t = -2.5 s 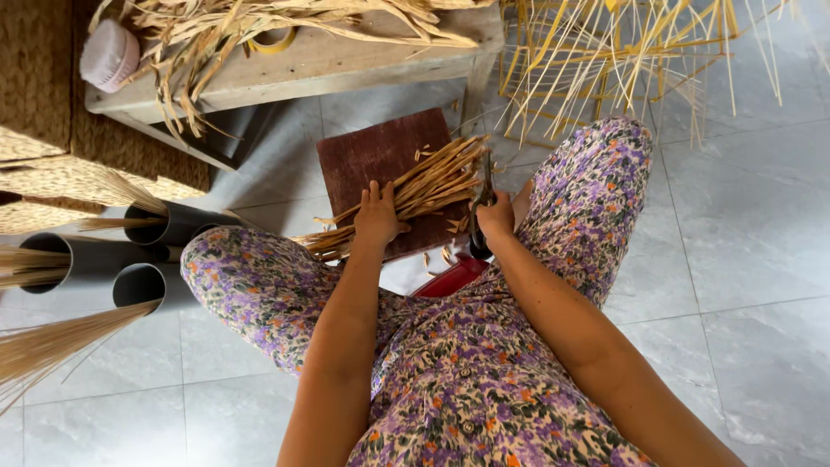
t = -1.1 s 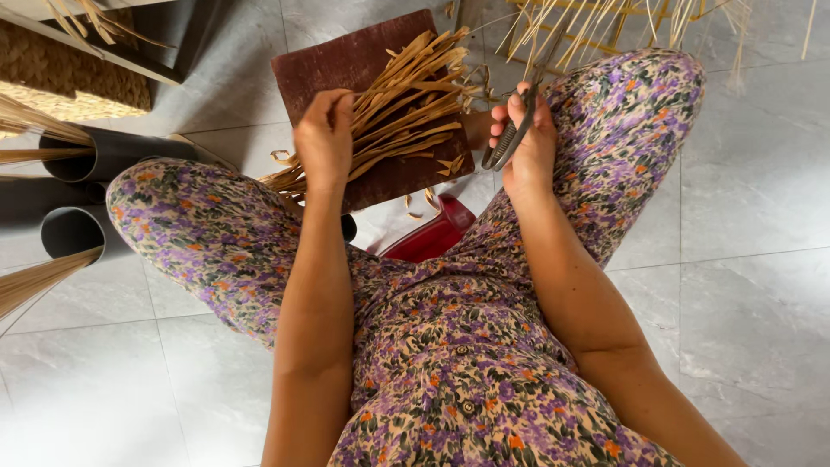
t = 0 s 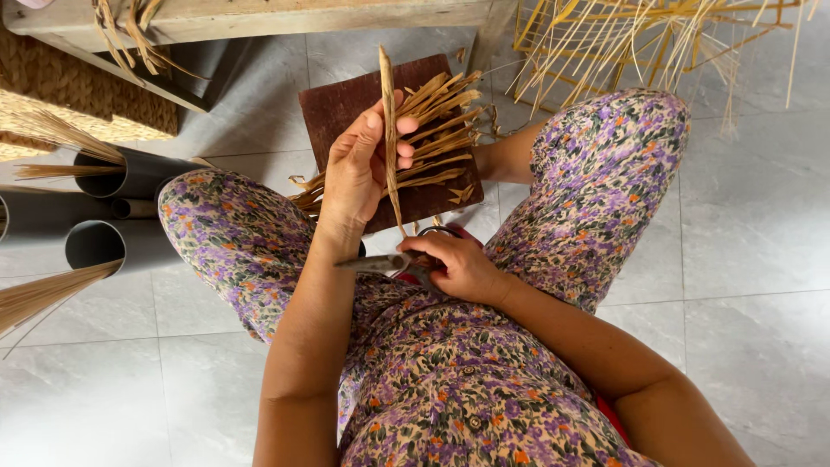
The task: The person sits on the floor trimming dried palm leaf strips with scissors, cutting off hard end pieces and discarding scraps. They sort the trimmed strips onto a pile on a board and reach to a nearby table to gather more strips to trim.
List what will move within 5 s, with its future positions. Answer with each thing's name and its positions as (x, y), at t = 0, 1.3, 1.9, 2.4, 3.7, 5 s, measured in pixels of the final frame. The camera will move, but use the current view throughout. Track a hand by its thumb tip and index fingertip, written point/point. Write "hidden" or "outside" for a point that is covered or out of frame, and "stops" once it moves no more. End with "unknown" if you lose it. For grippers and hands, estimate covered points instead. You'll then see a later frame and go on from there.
metal scissors: (399, 262) (459, 192) (503, 181) (546, 146) (509, 145) (485, 154)
narrow dried palm leaf strip: (389, 140) (441, 157) (464, 159) (382, 107) (354, 125) (418, 129)
dried palm leaf strip: hidden hidden hidden hidden (414, 112) (426, 155)
left hand: (373, 119)/(395, 98) (439, 179)/(441, 175) (461, 174)/(463, 164) (395, 122)/(389, 115) (374, 135)/(363, 136) (431, 141)/(438, 141)
right hand: (419, 269)/(403, 247) (437, 232)/(462, 169) (475, 200)/(494, 163) (533, 150)/(534, 129) (489, 159)/(496, 130) (467, 195)/(480, 151)

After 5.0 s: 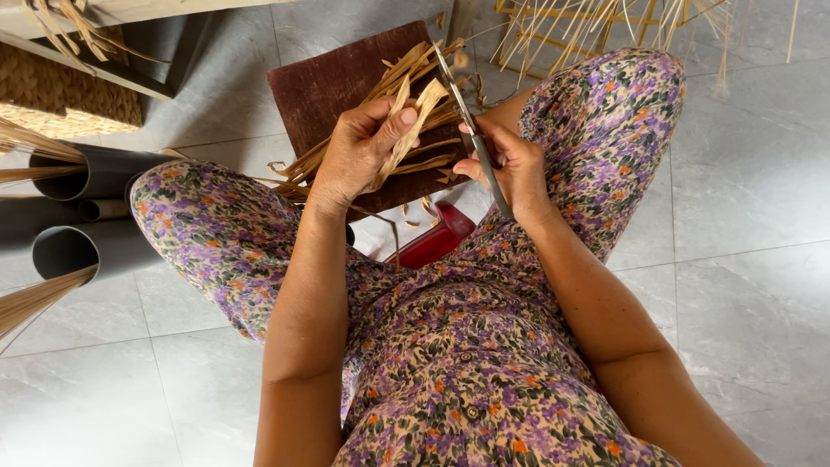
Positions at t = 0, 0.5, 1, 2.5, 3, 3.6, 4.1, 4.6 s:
metal scissors: (471, 127) (450, 140) (442, 144) (533, 122) (527, 121) (503, 116) (489, 121) (479, 126)
narrow dried palm leaf strip: (398, 104) (398, 105) (404, 113) (339, 49) (342, 65) (347, 86) (365, 81) (390, 91)
dried palm leaf strip: (409, 132) (418, 124) (427, 124) (347, 52) (353, 64) (360, 79) (378, 77) (403, 87)
wide dried palm leaf strip: hidden hidden hidden hidden (392, 96) (402, 74) (409, 103) (429, 88)
left hand: (413, 117)/(420, 116) (415, 112)/(417, 116) (422, 121)/(421, 127) (368, 55)/(366, 64) (382, 120)/(372, 111) (371, 100)/(370, 95) (395, 96)/(389, 80) (411, 102)/(411, 93)
right hand: (455, 172)/(466, 124) (428, 188)/(455, 117) (419, 191)/(449, 129) (512, 119)/(511, 106) (509, 122)/(505, 115) (477, 130)/(491, 103) (463, 146)/(481, 115) (455, 158)/(475, 125)

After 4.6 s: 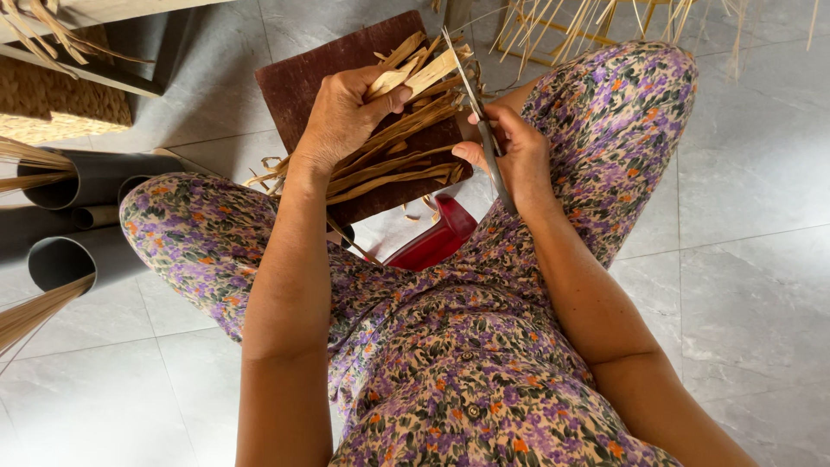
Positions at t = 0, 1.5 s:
metal scissors: (479, 117) (517, 108)
narrow dried palm leaf strip: (384, 83) (407, 103)
dried palm leaf strip: (398, 78) (421, 100)
wide dried palm leaf strip: (425, 78) (433, 147)
left hand: (406, 94)/(406, 84) (444, 125)/(450, 115)
right hand: (454, 151)/(474, 115) (470, 124)/(492, 82)

